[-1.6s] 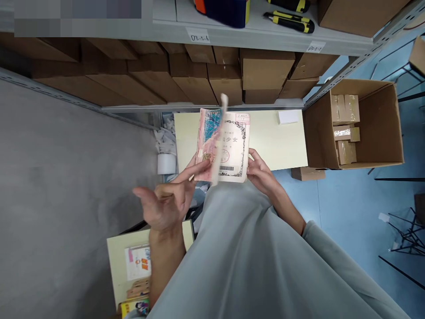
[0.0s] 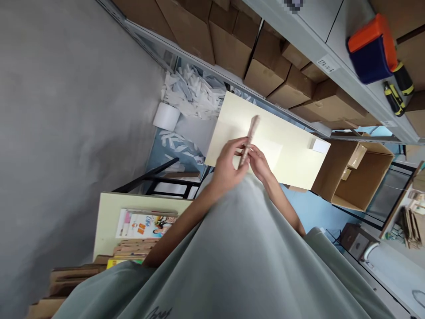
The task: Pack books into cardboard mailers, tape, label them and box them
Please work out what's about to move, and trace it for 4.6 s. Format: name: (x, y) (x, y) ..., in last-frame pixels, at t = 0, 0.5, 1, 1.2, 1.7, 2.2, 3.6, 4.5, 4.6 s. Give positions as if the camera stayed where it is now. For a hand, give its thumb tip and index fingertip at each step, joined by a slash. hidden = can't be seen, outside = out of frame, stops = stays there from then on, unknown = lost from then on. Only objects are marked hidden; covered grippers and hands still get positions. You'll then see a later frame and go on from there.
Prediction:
pink illustrated book: (249, 142) (249, 133) (229, 131) (239, 124) (237, 115) stops
white foam wrapping sheet: (266, 156) (266, 156) (266, 156) (266, 156) (266, 156) (251, 156) (308, 170) (273, 159) (268, 156)
left hand: (246, 159)/(248, 140) (231, 138)/(233, 131) unknown
right hand: (247, 150)/(244, 146) (249, 147)/(250, 147) (232, 143)/(231, 137) (248, 131)/(246, 129) (255, 139)/(254, 137) (273, 164)/(273, 165) (302, 171)/(301, 172) (266, 159)/(266, 159) (265, 159)/(265, 160)

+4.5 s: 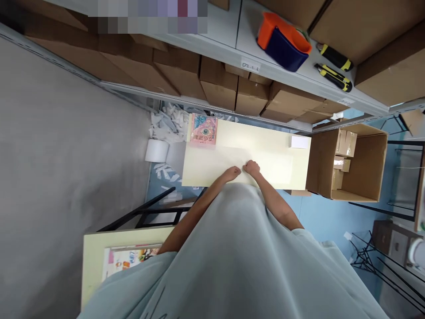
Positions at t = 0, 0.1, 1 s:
white foam wrapping sheet: (236, 165) (227, 163) (218, 164)

